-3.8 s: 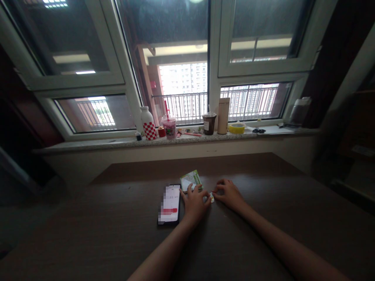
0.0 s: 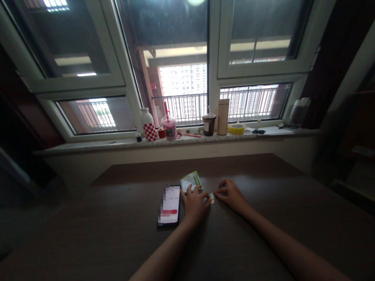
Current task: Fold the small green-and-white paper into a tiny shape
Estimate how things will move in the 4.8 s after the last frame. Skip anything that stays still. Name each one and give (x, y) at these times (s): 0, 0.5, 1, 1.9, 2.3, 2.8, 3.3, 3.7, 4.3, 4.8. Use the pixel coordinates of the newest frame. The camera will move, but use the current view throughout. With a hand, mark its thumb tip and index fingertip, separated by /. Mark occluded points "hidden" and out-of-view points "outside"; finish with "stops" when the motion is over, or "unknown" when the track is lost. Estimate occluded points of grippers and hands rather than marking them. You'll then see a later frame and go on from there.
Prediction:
right hand: (216, 194)/(214, 193) (216, 192)/(214, 192) (215, 199)/(212, 200) (213, 201)/(212, 201) (214, 200)/(212, 201) (213, 198)/(213, 200) (213, 197)/(211, 195) stops

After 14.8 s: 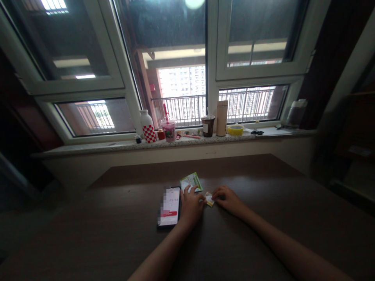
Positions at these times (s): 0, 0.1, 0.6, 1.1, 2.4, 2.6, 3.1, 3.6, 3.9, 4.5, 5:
right hand: (216, 199)/(212, 201) (216, 200)/(212, 201) (216, 200)/(212, 201) (214, 199)/(212, 201) (214, 197)/(211, 196) stops

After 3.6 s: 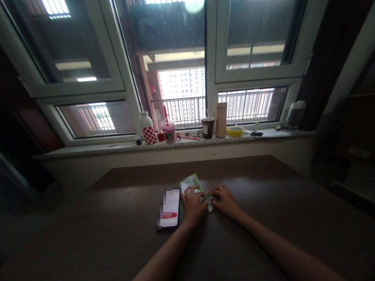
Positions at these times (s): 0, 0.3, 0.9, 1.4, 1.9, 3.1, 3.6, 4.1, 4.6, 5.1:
left hand: (205, 200)/(206, 198) (204, 200)/(205, 199) (203, 200)/(204, 199) (205, 200)/(205, 200) (207, 201)/(207, 199) (211, 204)/(206, 197) (212, 205)/(207, 197) stops
right hand: (213, 201)/(209, 197) (213, 198)/(210, 196) (212, 200)/(210, 196) (211, 200)/(210, 198) (211, 200)/(211, 199) (212, 198)/(213, 199) (211, 195)/(213, 197) (212, 194)/(213, 194) stops

